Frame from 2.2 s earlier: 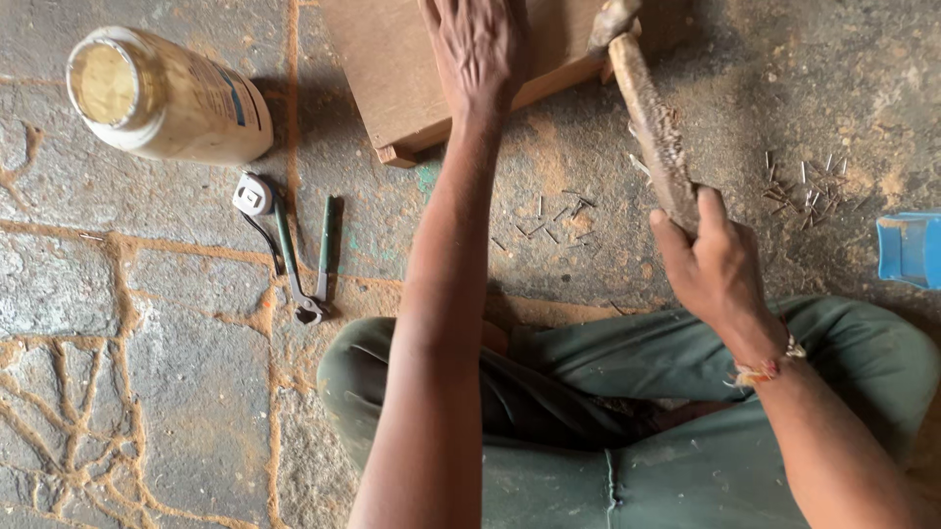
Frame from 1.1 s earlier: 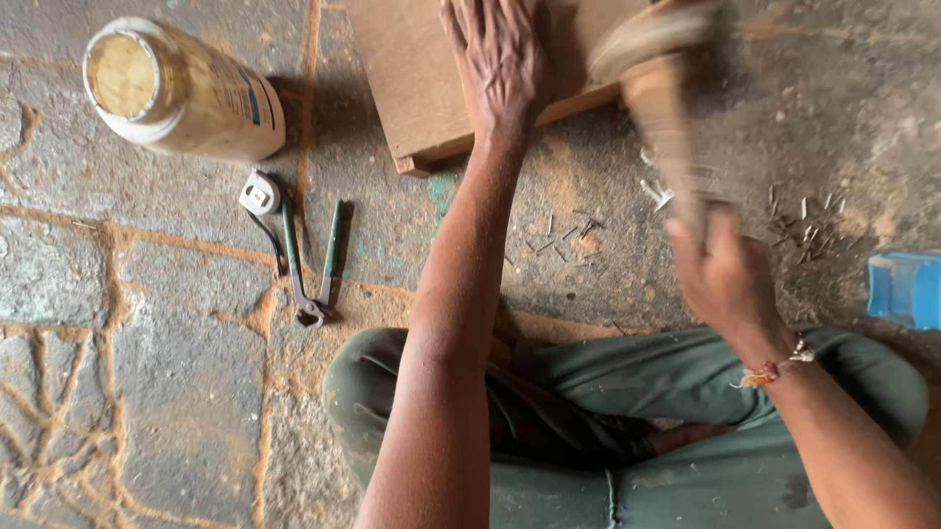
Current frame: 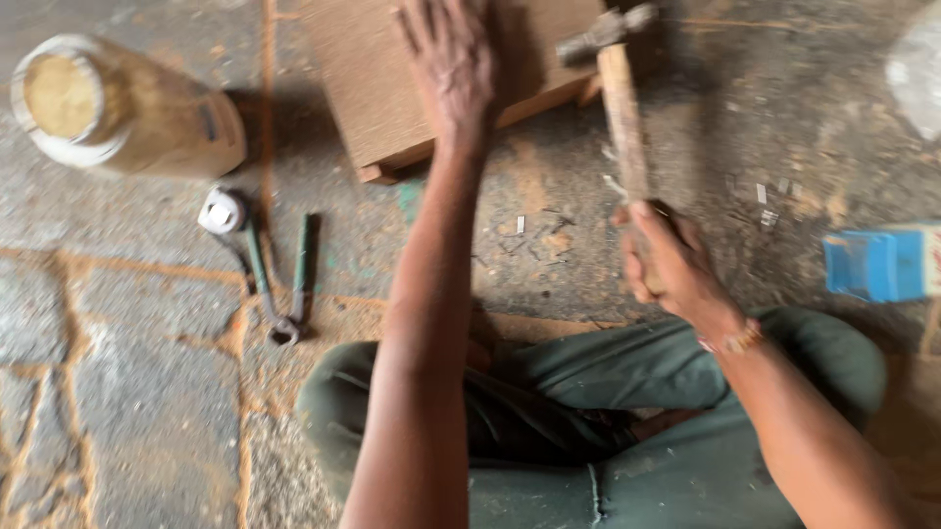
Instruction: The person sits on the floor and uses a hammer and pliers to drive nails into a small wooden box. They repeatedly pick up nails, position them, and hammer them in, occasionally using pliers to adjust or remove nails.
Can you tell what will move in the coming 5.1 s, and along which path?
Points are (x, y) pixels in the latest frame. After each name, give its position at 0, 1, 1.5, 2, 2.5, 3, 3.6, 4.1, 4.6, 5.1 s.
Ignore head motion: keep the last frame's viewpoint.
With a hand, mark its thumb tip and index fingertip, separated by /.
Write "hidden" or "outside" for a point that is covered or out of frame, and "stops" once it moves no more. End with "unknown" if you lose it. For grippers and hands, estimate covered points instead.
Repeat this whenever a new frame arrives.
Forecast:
wooden-handled hammer: (626, 140) (540, 135) (540, 134) (542, 139) (536, 142) (560, 136) (627, 157) (631, 173) (647, 181) (512, 193)
small metal nail: hidden hidden hidden hidden hidden (715, 217) (576, 277) (406, 175) (443, 111) (447, 114)
left hand: (473, 36)/outside (701, 208)/(701, 199) (701, 195)/(710, 184) (709, 203)/(714, 197) (734, 214)/(721, 206) (761, 243)/(773, 215) (559, 317)/(560, 275) (388, 209)/(392, 194) (411, 119)/(404, 79) (417, 123)/(403, 89)
right hand: (643, 209)/(622, 227) (538, 252)/(557, 250) (539, 254)/(549, 253) (541, 257)/(548, 259) (541, 258)/(545, 263) (577, 222)/(571, 224) (601, 268)/(611, 242) (620, 264)/(611, 243) (633, 290)/(642, 272) (542, 291)/(567, 247)

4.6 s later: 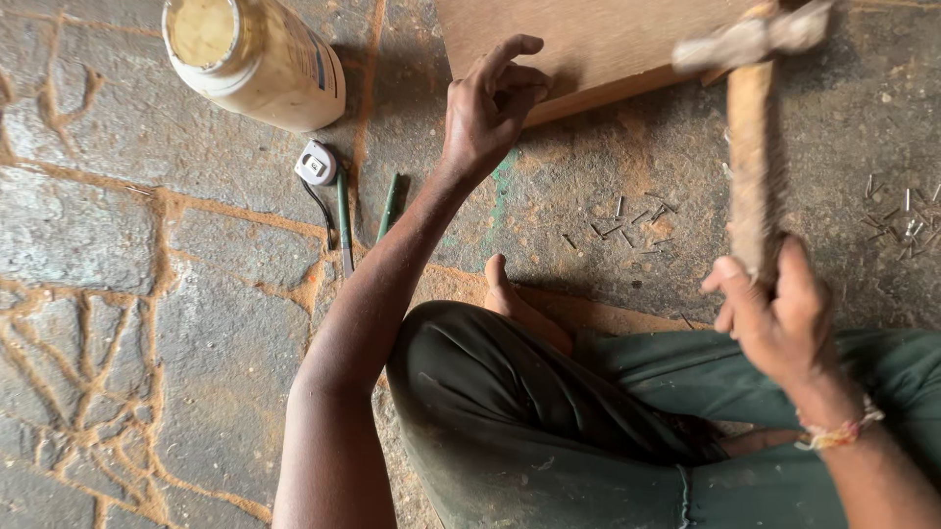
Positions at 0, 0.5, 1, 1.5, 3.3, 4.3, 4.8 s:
wooden-handled hammer: (754, 162) (621, 158) (623, 158) (631, 146) (620, 135) (675, 116) (627, 148)
right hand: (724, 263)/(732, 250) (639, 251)/(668, 214) (645, 245)/(674, 223) (647, 241)/(676, 225) (652, 215)/(685, 217) (649, 207)/(678, 205) (656, 219)/(688, 214)

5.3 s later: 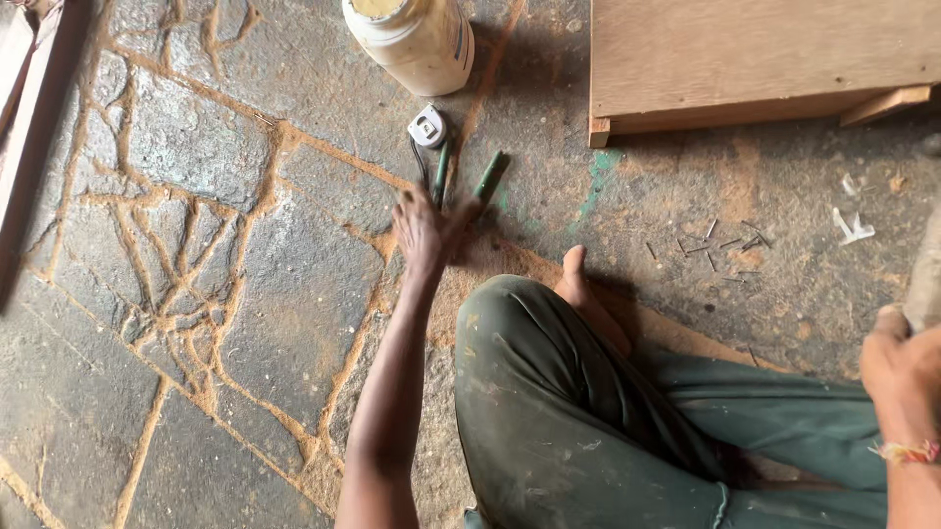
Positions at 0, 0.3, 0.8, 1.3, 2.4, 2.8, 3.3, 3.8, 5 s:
wooden-handled hammer: (926, 272) (910, 239) (912, 238) (912, 238) (912, 238) (912, 238) (912, 238) (912, 238) hidden
green-handled pincers: (463, 194) (460, 197) (793, 110) outside outside outside (921, 30) outside (874, 227)
small metal nail: (838, 79) (838, 79) hidden hidden hidden hidden hidden hidden (890, 109)
left hand: (477, 208)/(419, 188) (477, 218)/(453, 208) (711, 182)/(707, 125) outside (931, 38)/outside (914, 25)/outside (901, 28)/(927, 20) (910, 19)/(936, 13) (895, 42)/(909, 37)
right hand: (881, 310)/(914, 332) (851, 316)/(915, 315) (861, 189)/(873, 98) outside outside outside outside outside (893, 112)/(928, 105)

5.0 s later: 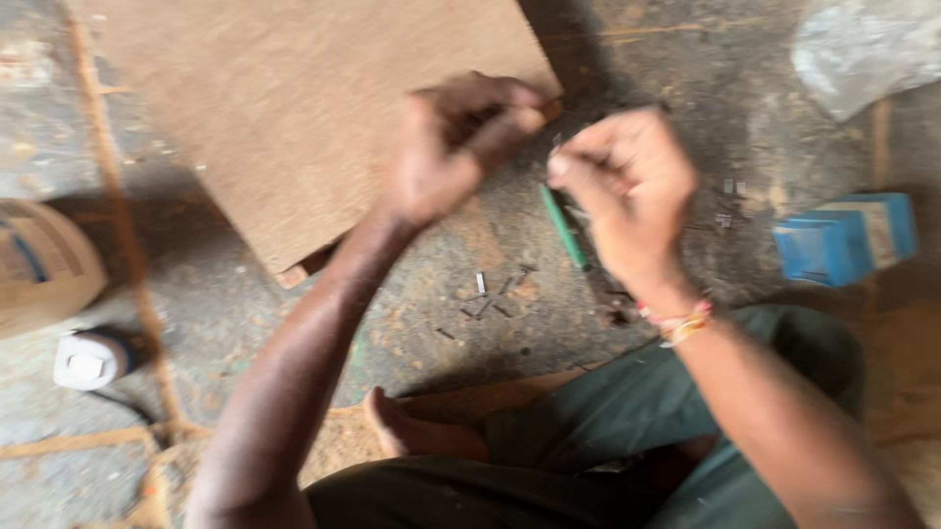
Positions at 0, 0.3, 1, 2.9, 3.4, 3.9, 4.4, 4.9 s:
wooden-handled hammer: hidden hidden (685, 183) hidden hidden (651, 72) (613, 180) (550, 175)
small metal nail: (556, 144) (559, 99) (507, 98) (499, 93) (492, 99) (505, 102) stops
left hand: (528, 110)/(534, 95) (539, 91)/(539, 82) (479, 86)/(489, 89) (484, 89)/(466, 91) (474, 86)/(454, 89) (460, 73)/(452, 76) (400, 71)/(401, 59) (374, 64)/(371, 63)
right hand: (562, 161)/(584, 148) (563, 101)/(601, 79) (674, 160)/(688, 138) unknown

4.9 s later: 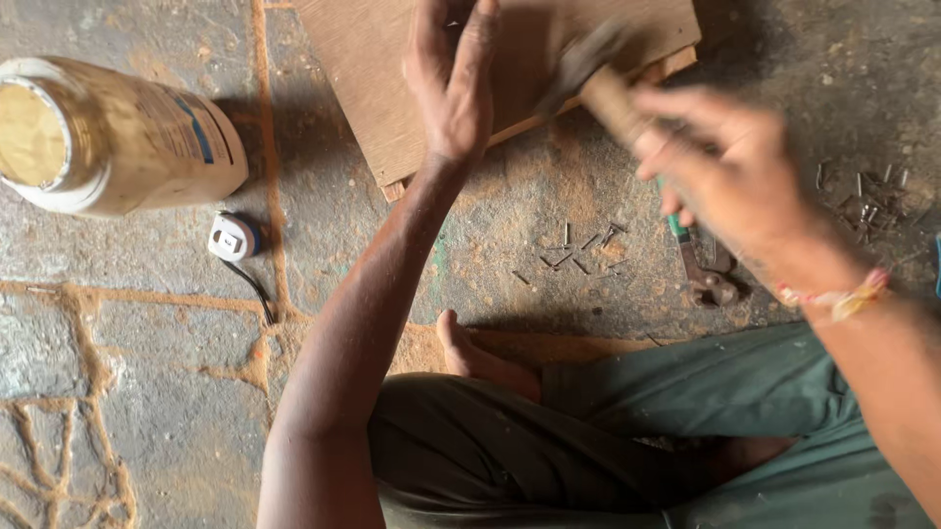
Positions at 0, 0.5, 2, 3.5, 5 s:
wooden-handled hammer: (647, 140) (634, 306) stops
green-handled pincers: (700, 253) (700, 253) (622, 34) outside outside
left hand: (484, 12)/(484, 11) (537, 45)/(540, 32) (611, 23)/(612, 5) outside (594, 5)/outside
right hand: (652, 137)/(641, 99) (648, 249)/(686, 220) outside/(707, 45) outside outside

